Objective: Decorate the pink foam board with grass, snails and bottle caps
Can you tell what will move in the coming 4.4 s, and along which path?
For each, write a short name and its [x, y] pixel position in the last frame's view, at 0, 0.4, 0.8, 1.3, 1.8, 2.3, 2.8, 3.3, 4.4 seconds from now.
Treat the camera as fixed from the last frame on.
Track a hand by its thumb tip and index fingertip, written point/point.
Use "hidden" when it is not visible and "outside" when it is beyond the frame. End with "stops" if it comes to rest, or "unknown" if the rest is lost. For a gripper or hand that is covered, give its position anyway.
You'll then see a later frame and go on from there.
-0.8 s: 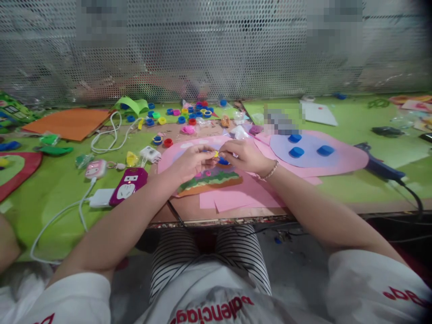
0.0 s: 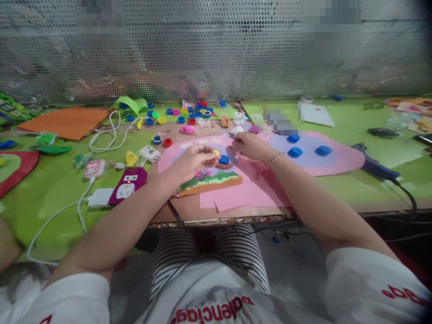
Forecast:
small yellow decoration: [216, 153] [217, 153] [215, 152] [206, 140] [208, 142] [209, 143] [211, 145] [213, 147] [213, 149]
left hand: [218, 154]/[214, 152] [219, 156]/[215, 154] [217, 155]/[215, 152] [208, 142]/[205, 140] [210, 144]/[206, 142] [210, 145]/[207, 142] [213, 147]/[210, 145] [213, 149]/[211, 146] [214, 150]/[212, 148]
right hand: [232, 144]/[234, 145] [233, 146]/[229, 148] [235, 143]/[231, 144] [233, 142]/[232, 145] [231, 140]/[236, 150] [233, 140]/[236, 147] [234, 142]/[233, 143] [234, 138]/[227, 136] [234, 141]/[229, 143]

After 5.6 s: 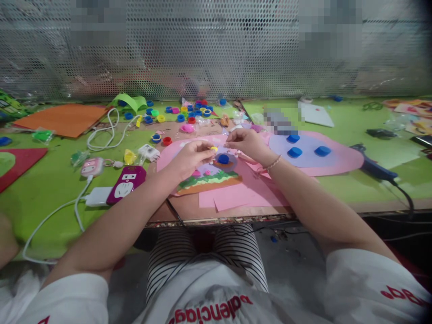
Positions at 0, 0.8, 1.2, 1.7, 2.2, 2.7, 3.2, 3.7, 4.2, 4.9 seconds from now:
right hand: [223, 146]/[228, 144] [223, 146]/[222, 142] [222, 149]/[223, 143] [223, 142]/[223, 142] [219, 142]/[221, 135] [218, 143]/[221, 136] [217, 144]/[220, 138] [221, 141]/[220, 137] [217, 151]/[218, 140] [219, 151]/[217, 140]

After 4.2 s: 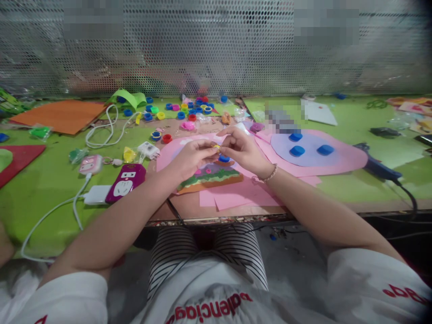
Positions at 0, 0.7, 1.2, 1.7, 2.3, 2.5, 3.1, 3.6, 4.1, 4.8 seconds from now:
left hand: [220, 150]/[218, 148] [220, 150]/[219, 148] [221, 149]/[219, 146] [218, 150]/[218, 147] [219, 151]/[218, 147] [219, 151]/[218, 147] [217, 151]/[214, 143] [217, 147]/[212, 141] stops
right hand: [218, 149]/[219, 137] [220, 149]/[218, 138] [221, 145]/[218, 137] [219, 147]/[217, 138] [220, 148]/[217, 137] [223, 139]/[219, 137] [220, 142]/[221, 145] [216, 146]/[218, 148] stops

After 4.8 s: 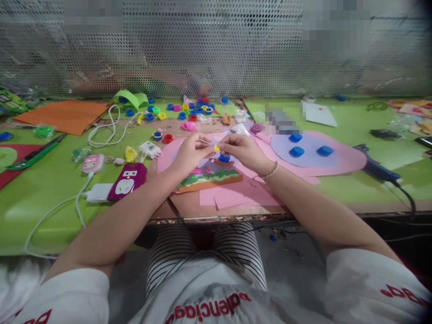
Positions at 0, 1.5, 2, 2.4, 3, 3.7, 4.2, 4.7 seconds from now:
right hand: [217, 145]/[221, 150] [216, 151]/[215, 145] [216, 155]/[211, 139] [218, 151]/[215, 145] [218, 150]/[219, 143] [220, 149]/[218, 140] [218, 150]/[219, 146] [218, 151]/[219, 147]

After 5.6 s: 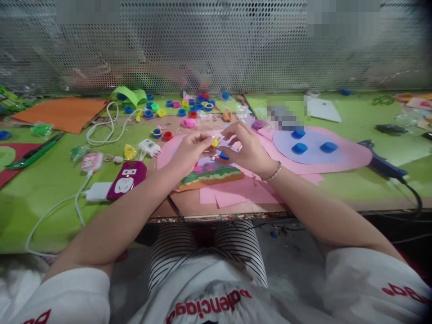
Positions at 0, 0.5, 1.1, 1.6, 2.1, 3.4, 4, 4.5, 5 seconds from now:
left hand: [216, 138]/[213, 140] [215, 137]/[211, 140] [216, 138]/[213, 141] [214, 137]/[210, 139] [218, 138]/[214, 140] [216, 142]/[214, 142] [222, 148]/[216, 139] [225, 152]/[217, 138] [224, 151]/[217, 139]

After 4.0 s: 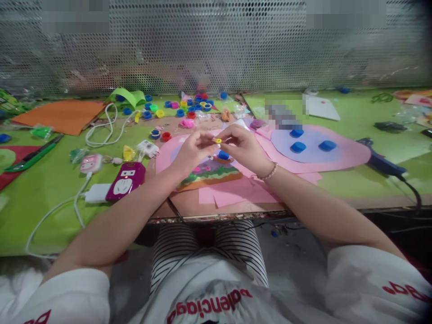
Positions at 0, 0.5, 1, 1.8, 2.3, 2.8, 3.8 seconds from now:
small yellow decoration: [218, 140] [216, 144] [216, 146] [225, 130] [221, 133] [201, 138] [171, 145]
left hand: [220, 148]/[213, 139] [223, 152]/[215, 139] [222, 151]/[214, 139] [200, 120]/[207, 135] [222, 153]/[220, 155] unknown
right hand: [215, 144]/[217, 141] [215, 148]/[215, 145] [216, 148]/[215, 146] [224, 133]/[226, 133] [221, 138]/[222, 135] [175, 143]/[173, 142] [197, 132]/[189, 132]

